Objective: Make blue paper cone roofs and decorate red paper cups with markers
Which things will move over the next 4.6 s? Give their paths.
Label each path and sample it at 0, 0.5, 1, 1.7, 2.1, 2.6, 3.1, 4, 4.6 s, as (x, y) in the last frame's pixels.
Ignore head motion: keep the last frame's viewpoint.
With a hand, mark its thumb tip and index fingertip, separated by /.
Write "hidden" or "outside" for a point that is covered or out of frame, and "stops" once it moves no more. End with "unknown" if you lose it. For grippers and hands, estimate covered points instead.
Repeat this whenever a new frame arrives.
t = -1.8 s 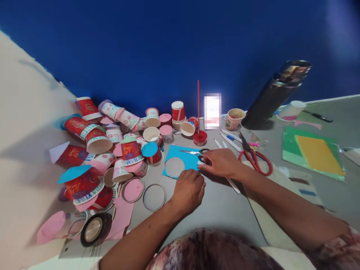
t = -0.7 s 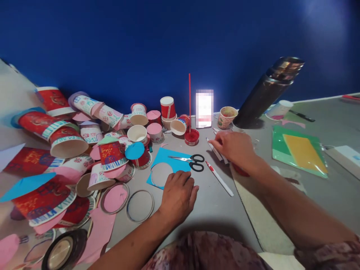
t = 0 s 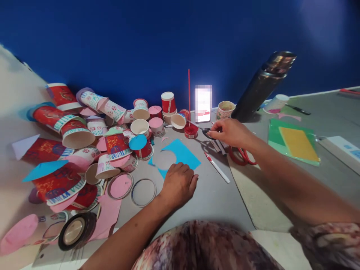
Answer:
small black-handled scissors: (209, 132) (231, 169) (238, 173) stops
thin gray ring: (143, 192) (143, 192) (145, 192) (190, 175) (193, 171) (194, 170) (193, 171) (191, 171) (189, 170)
white marker with red-stained tip: (218, 168) (218, 168) (209, 166) (200, 148) (208, 143) (210, 143) (210, 136) (226, 133) (234, 135)
left hand: (196, 176)/(191, 182) (199, 193)/(197, 193) (153, 199)/(153, 196) (188, 189)/(188, 194) (193, 183)/(192, 186) (181, 171)/(185, 170) (191, 189)/(196, 186) (190, 184)/(194, 179) (188, 183)/(194, 179)
right hand: (209, 133)/(214, 136) (237, 174)/(245, 178) (220, 177)/(227, 176) (209, 159)/(198, 151) (209, 153)/(203, 150) (208, 150)/(204, 147) (214, 139)/(211, 142) (215, 137)/(214, 143) (217, 137)/(217, 145)

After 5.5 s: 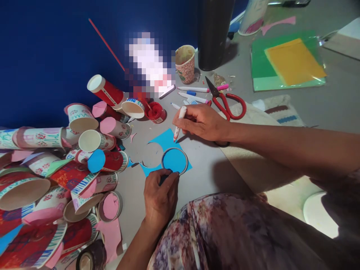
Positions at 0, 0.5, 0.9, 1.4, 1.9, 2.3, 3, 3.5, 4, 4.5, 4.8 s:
thin gray ring: (174, 161) (175, 162) (174, 163) (173, 164) (170, 169) (172, 168) (175, 165) (170, 169) (172, 168) stops
white marker with red-stained tip: (179, 123) (180, 124) (178, 127) (177, 129) (180, 134) (182, 133) (182, 139) (179, 143) (177, 155) (173, 159) (173, 160)
left hand: (174, 179)/(178, 174) (174, 180)/(174, 173) (175, 183)/(177, 177) (179, 195)/(178, 183) (174, 197)/(176, 186) (179, 194)/(178, 186) (183, 196)/(181, 182) (174, 196)/(177, 193) (179, 196)/(182, 189) stops
right hand: (173, 124)/(181, 130) (172, 124)/(182, 130) (169, 127)/(179, 131) (172, 131)/(176, 134) (173, 133)/(182, 132) (177, 132)/(186, 128) (180, 139)/(179, 140) (175, 144)/(178, 144) (173, 154)/(177, 156) (170, 160)/(173, 161) (169, 161)/(173, 162)

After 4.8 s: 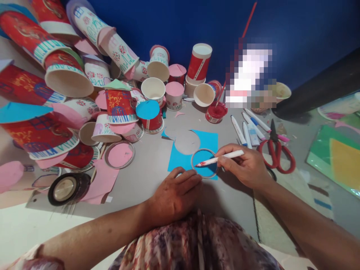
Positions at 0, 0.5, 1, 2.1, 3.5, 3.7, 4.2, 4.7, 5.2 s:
thin gray ring: (204, 164) (205, 163) (204, 164) (204, 164) (203, 164) (203, 165) (205, 164) (194, 153) (143, 160)
white marker with red-stained tip: (220, 158) (218, 158) (224, 162) (209, 153) (226, 167) (234, 162) (242, 154) (225, 144) (227, 149)
left hand: (194, 189)/(203, 187) (195, 189)/(203, 187) (195, 190)/(201, 190) (196, 190)/(203, 189) (195, 190)/(201, 192) (195, 190)/(200, 192) (204, 187)/(207, 161) (194, 170)/(194, 138) (173, 186)/(175, 177)
right hand: (217, 157)/(216, 159) (214, 158)/(210, 159) (216, 162)/(217, 159) (199, 147)/(208, 158) (215, 164)/(219, 166) (227, 157)/(229, 165) (239, 160)/(235, 151) (230, 160)/(227, 153) (215, 172)/(216, 174)

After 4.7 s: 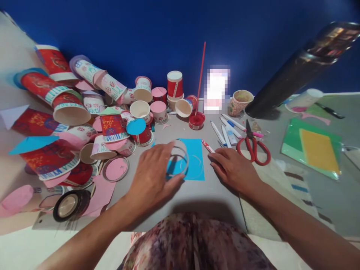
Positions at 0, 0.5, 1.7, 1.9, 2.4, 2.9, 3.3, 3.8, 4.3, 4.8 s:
small black-handled scissors: (223, 146) (223, 146) (234, 161) (232, 164) (240, 161) (203, 167) (200, 169) stops
blue paper sheet: (191, 159) (191, 159) (171, 148) (168, 146) (157, 144) (156, 145) (159, 146) (161, 147) stops
thin gray ring: (177, 159) (134, 170) stops
left hand: (180, 174)/(175, 146) (160, 189)/(164, 182) unknown
right hand: (213, 162)/(210, 155) (202, 174)/(204, 175) (242, 163)/(247, 166) (235, 167)/(242, 169) (241, 172)/(232, 171) (197, 178)/(204, 184) (196, 175)/(201, 184) (201, 175)/(202, 187) (203, 177)/(203, 187) (198, 183)/(205, 189)

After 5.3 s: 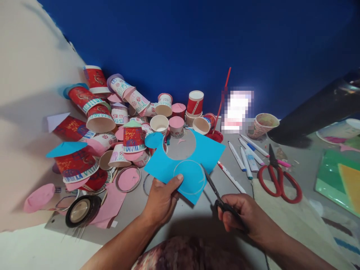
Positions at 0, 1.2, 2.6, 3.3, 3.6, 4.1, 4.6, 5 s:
small black-handled scissors: (219, 199) (219, 202) (220, 207) stops
blue paper sheet: (185, 165) (186, 169) (187, 177) (185, 180) (184, 179) (179, 179) (183, 181) (183, 181)
left hand: (185, 173)/(179, 158) (183, 175)/(182, 173) (185, 183)/(184, 184) (185, 186)/(183, 191) (185, 185)/(183, 189) (184, 180)/(181, 189) (187, 184)/(183, 194) (187, 185)/(180, 196)
right hand: (215, 219)/(224, 222) (215, 219)/(227, 227) (217, 227)/(227, 230) (215, 230)/(227, 234) (218, 225)/(229, 234) (215, 234)/(231, 235) (219, 232)/(232, 235) (222, 232)/(228, 238)

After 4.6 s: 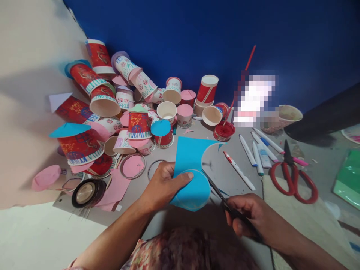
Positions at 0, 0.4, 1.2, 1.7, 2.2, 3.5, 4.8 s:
small black-handled scissors: (224, 201) (224, 202) (224, 205) (223, 208) (223, 211) (223, 193) (222, 197)
blue paper sheet: (190, 171) (190, 171) (193, 175) (193, 179) (193, 182) (202, 158) (198, 164)
left hand: (195, 174)/(189, 184) (195, 175)/(186, 186) (195, 181)/(183, 191) (194, 188)/(185, 194) (195, 190)/(181, 195) (201, 166)/(200, 177) (193, 162)/(199, 169)
right hand: (225, 224)/(238, 229) (228, 225)/(234, 231) (223, 230)/(239, 234) (228, 234)/(240, 236) (230, 237)/(237, 241) (230, 209)/(223, 217) (218, 215)/(226, 220)

